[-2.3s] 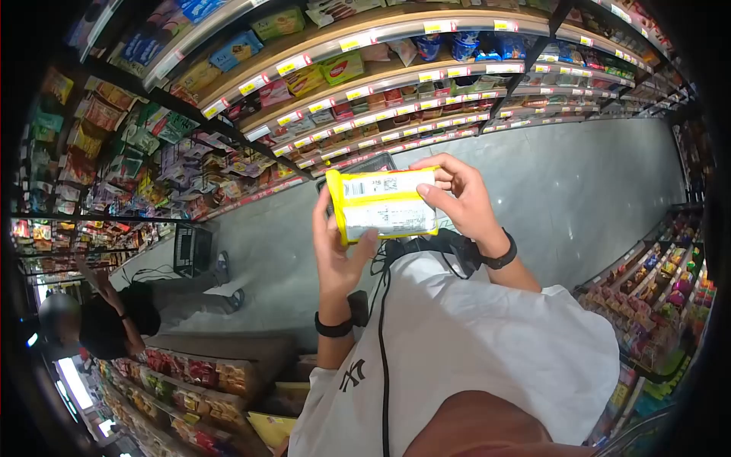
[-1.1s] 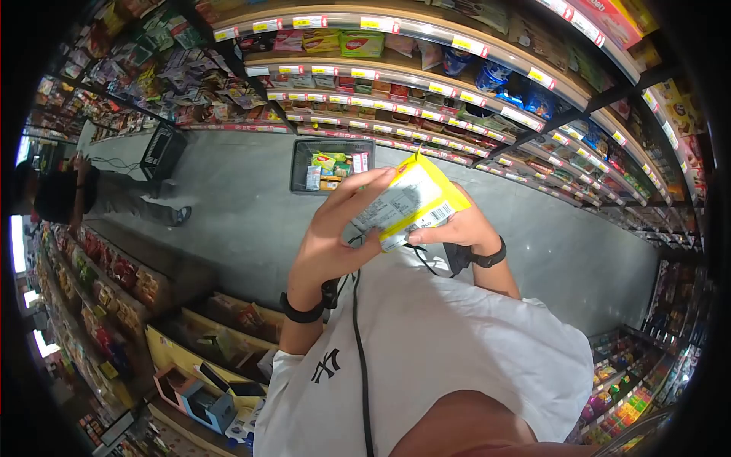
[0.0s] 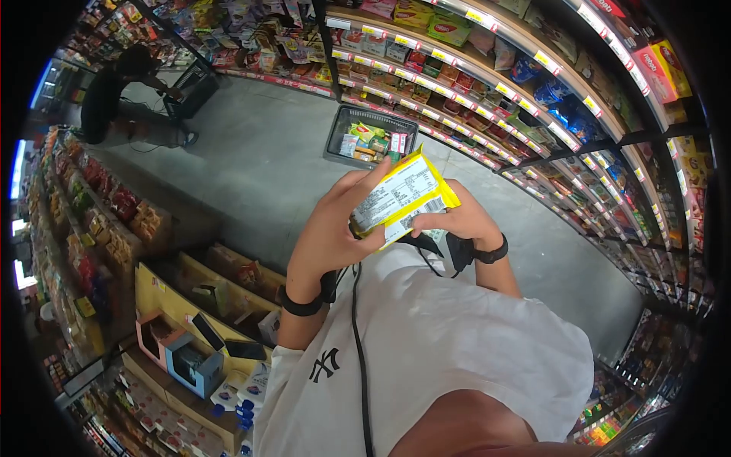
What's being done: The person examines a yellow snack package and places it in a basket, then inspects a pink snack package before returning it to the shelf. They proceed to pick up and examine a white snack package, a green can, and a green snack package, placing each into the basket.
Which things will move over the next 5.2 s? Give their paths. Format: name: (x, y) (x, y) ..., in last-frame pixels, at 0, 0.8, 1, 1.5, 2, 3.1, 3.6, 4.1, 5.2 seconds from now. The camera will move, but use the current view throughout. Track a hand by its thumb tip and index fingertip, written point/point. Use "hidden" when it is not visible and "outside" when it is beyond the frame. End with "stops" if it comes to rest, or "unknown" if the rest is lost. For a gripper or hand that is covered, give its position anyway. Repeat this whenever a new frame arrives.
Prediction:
yellow Nabati wafer pack: (400, 198) (547, 236) (548, 229) (514, 212) (384, 199) (362, 131) (447, 72) (408, 41) (404, 24)
left hand: (376, 228)/(387, 160) (526, 252)/(549, 209) (533, 248)/(553, 207) (493, 241)/(510, 193) (374, 243)/(351, 183) (356, 151)/(333, 111) (443, 94)/(427, 53) (361, 58)/(358, 40) (388, 57)/(380, 50)
right hand: (413, 229)/(401, 202) (543, 256)/(539, 238) (544, 250)/(538, 230) (522, 222)/(516, 202) (405, 205)/(397, 177) (401, 118)/(405, 92) (463, 90)/(461, 80) (417, 42)/(419, 40) (420, 22)/(421, 25)

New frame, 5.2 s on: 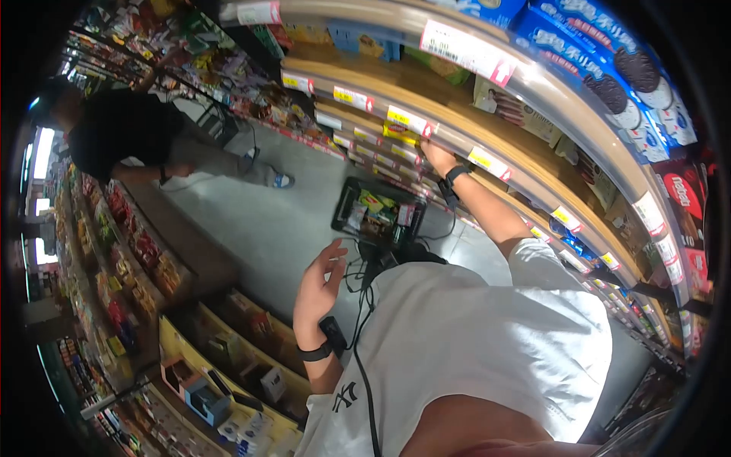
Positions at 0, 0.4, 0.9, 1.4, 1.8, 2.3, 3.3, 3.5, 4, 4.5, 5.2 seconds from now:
pink Nabati wafer pack: (405, 215) (405, 215) (405, 215) (405, 215) (407, 219) (403, 230) (357, 273) (392, 254) (447, 232) (363, 226) (358, 278)
left hand: (343, 261)/(340, 240) (359, 289)/(351, 270) (347, 303)/(344, 290) (396, 320)/(378, 313) (396, 321)/(375, 310) (395, 323)/(385, 322) (323, 290)/(334, 278) (353, 268)/(366, 259) (420, 251)/(426, 228) (327, 250)/(330, 232) (323, 296)/(325, 280)
right hand: (420, 132)/(424, 131) (419, 138)/(427, 135) (412, 201)/(412, 202) (401, 221)/(399, 219) (405, 216)/(401, 211) (407, 230)/(405, 224) (380, 286)/(380, 249) (421, 263)/(431, 228) (483, 246)/(500, 214) (377, 259)/(403, 210) (363, 311)/(397, 278)

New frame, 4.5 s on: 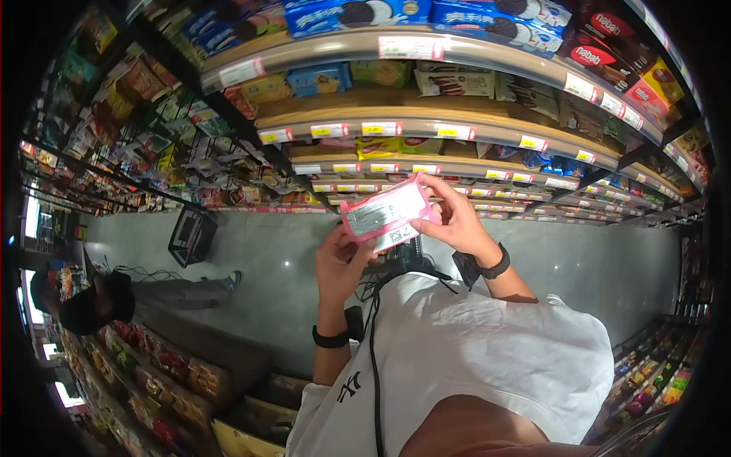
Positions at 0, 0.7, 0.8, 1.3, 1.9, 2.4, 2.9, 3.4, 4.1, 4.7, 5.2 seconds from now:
pink Nabati wafer pack: (388, 214) (403, 265) (416, 268) (507, 286) (518, 302) (504, 306) (467, 312) (393, 330) (369, 311) (401, 231) (401, 211)
left hand: (371, 240)/(365, 226) (383, 287)/(378, 273) (395, 290)/(389, 275) (492, 308)/(483, 293) (501, 322)/(480, 286) (485, 326)/(467, 287) (446, 337)/(423, 299) (379, 352)/(344, 314) (354, 334)/(322, 297) (377, 245)/(360, 218) (379, 220)/(364, 193)
right hand: (414, 226)/(415, 178) (424, 278)/(437, 233) (438, 281)/(451, 240) (523, 294)/(532, 263) (531, 308)/(542, 278) (517, 311)/(525, 283) (485, 324)/(492, 287) (416, 342)/(417, 299) (392, 323)/(388, 282) (428, 244)/(422, 200) (424, 224)/(421, 185)

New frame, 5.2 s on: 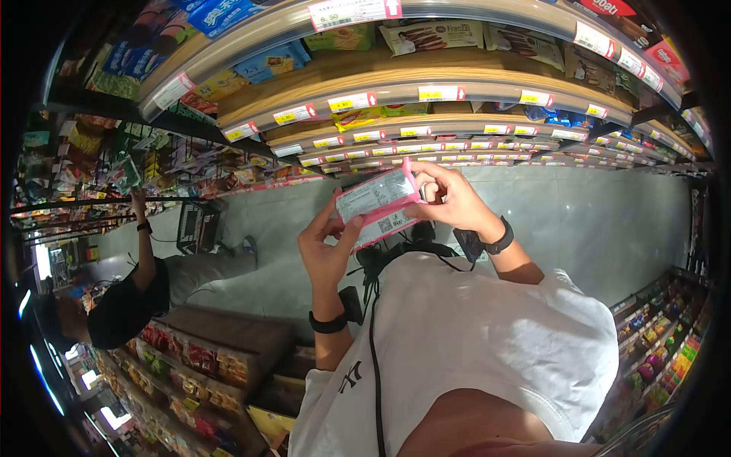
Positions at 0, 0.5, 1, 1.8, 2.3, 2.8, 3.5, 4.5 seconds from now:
pink Nabati wafer pack: (380, 206) (297, 242) (259, 261) (316, 217) (303, 162) (313, 130) (298, 135) (277, 156)
left hand: (357, 220)/(336, 189) (273, 261)/(267, 234) (244, 277)/(247, 276) (312, 223)/(302, 210) (249, 186)/(246, 171) (215, 195)/(221, 187) (214, 203)/(219, 191) (240, 191)/(237, 167)
right hand: (410, 216)/(401, 171) (318, 250)/(313, 207) (274, 267)/(270, 228) (325, 216)/(318, 208) (319, 164)/(315, 152) (318, 128)/(329, 122) (306, 133)/(315, 129) (287, 160)/(291, 146)

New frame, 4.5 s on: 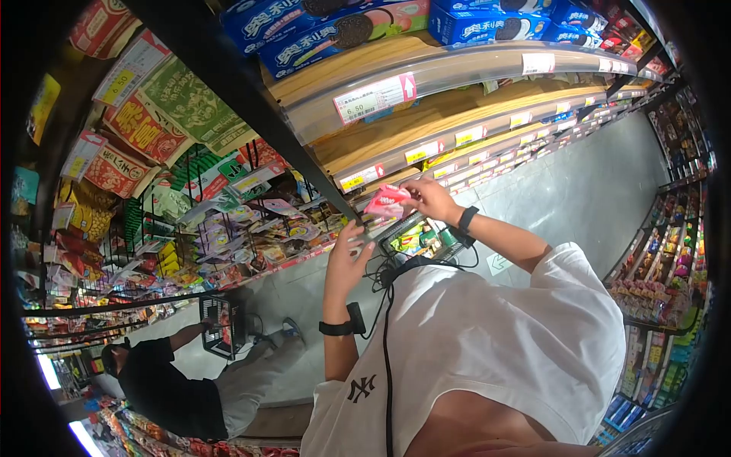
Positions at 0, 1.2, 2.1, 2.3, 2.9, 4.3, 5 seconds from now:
left hand: (371, 246)/(353, 222) (347, 270)/(342, 256) (335, 276)/(336, 265) (336, 278)/(336, 267) (331, 285)/(331, 275) (331, 289)/(334, 289) (336, 287)/(338, 290)
right hand: (404, 204)/(403, 189) (358, 191)/(366, 176) (366, 179)/(365, 172) (357, 182)/(356, 171) (359, 183)/(361, 168) (354, 176)/(364, 169) (362, 174)/(372, 168)

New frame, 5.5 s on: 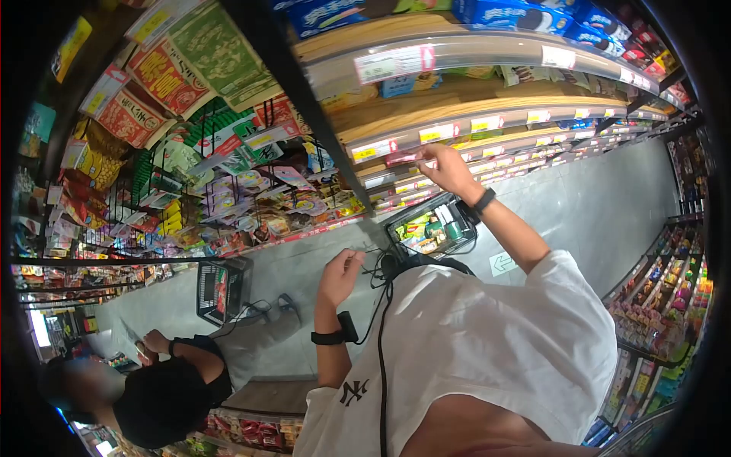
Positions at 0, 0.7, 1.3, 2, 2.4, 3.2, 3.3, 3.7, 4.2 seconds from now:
white snack bag: hidden (433, 250) (433, 250) (433, 250) (433, 250) (410, 247) (412, 247) (440, 239) (466, 296)
left hand: (360, 256)/(361, 257) (476, 271)/(470, 274) (491, 284)/(484, 288) (487, 294)/(480, 298) (458, 294)/(451, 296) (434, 336)/(409, 326) (435, 339)/(411, 327) (434, 350)/(418, 344) (461, 317)/(450, 294)
right hand: (419, 165)/(424, 159) (650, 385)/(675, 354) (659, 377)/(673, 350) (661, 367)/(677, 337) (585, 245)/(587, 230) (415, 261)/(414, 258) (419, 263)/(417, 259) (446, 262)/(441, 251) (487, 333)/(477, 319)

